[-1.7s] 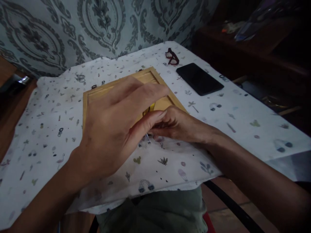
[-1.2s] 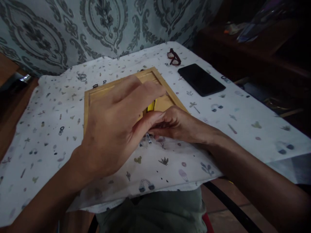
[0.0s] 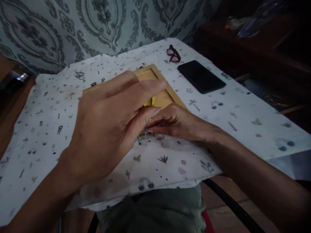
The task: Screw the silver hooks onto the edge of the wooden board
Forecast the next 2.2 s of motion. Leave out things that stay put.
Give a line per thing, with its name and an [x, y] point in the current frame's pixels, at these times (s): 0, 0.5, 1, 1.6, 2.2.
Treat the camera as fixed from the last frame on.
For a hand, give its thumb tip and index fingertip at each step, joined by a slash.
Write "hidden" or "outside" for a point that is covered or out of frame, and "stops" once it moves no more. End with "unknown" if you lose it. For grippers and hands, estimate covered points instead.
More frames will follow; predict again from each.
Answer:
left hand: [155, 103]/[162, 85] [148, 102]/[165, 85] [155, 100]/[165, 90] [149, 103]/[167, 89] [143, 104]/[155, 82]

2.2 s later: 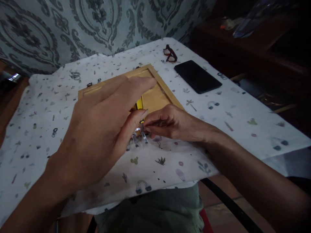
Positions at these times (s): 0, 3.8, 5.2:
yellow and black screwdriver: [140, 104] [116, 121] [154, 111]

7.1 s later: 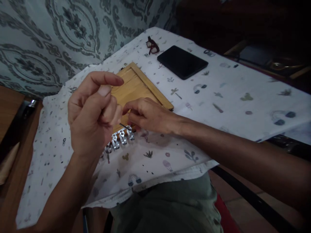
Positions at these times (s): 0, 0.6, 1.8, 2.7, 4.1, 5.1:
yellow and black screwdriver: [121, 125] [112, 122] [119, 124] [104, 120] [117, 126] [103, 132]
left hand: [118, 85]/[122, 87] [89, 79]/[96, 81] [96, 86]/[107, 84] [64, 74]/[85, 73] [104, 86]/[107, 89] [91, 93]/[101, 95]

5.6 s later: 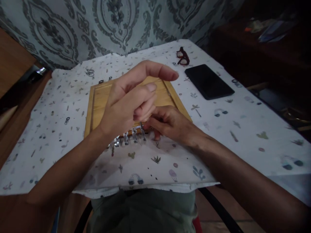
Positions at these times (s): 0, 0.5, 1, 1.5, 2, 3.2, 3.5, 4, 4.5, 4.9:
yellow and black screwdriver: [141, 126] [116, 129] [45, 168] [28, 150] [42, 133] [146, 100] [136, 101] [136, 102] [137, 101] [131, 102]
left hand: [158, 83]/[176, 80] [122, 61]/[137, 67] [25, 118]/[47, 120] outside/[19, 107] [21, 90]/[39, 93] [144, 147]/[133, 129] [145, 148]/[133, 129] [142, 147]/[129, 130] [144, 148]/[132, 133] [144, 149]/[133, 131]
right hand: [145, 121]/[141, 124] [142, 113]/[142, 110] [143, 112]/[144, 108] [150, 114]/[150, 110] [148, 113]/[151, 112] [152, 65]/[152, 113] [131, 69]/[145, 117] [122, 75]/[148, 117] [126, 74]/[146, 116] [124, 73]/[139, 119]

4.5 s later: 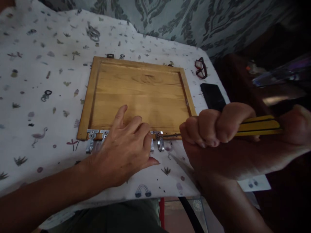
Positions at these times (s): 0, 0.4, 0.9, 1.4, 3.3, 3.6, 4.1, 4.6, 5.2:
yellow and black screwdriver: [243, 128] [233, 127] [203, 125] [208, 118] hidden hidden hidden hidden hidden
left hand: [158, 158]/[146, 137] [159, 159]/[147, 136] [165, 159]/[155, 147] [170, 163]/[174, 155] unknown

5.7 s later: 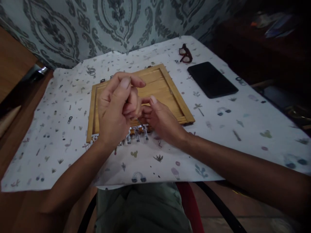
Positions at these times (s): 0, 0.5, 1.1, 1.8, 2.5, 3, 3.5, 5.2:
yellow and black screwdriver: hidden [145, 118] [148, 113] [147, 113] [155, 111] [161, 110] hidden hidden
left hand: [131, 71]/[146, 90] [133, 76]/[154, 89] [145, 81]/[165, 84] [128, 82]/[142, 80] [139, 84]/[158, 99] [151, 40]/[167, 75] [157, 43]/[170, 83] [151, 82]/[183, 80]
right hand: [148, 92]/[137, 104] [153, 89]/[140, 103] [152, 94]/[138, 104] [153, 94]/[138, 105] [154, 94]/[139, 105] [153, 95]/[143, 108] unknown

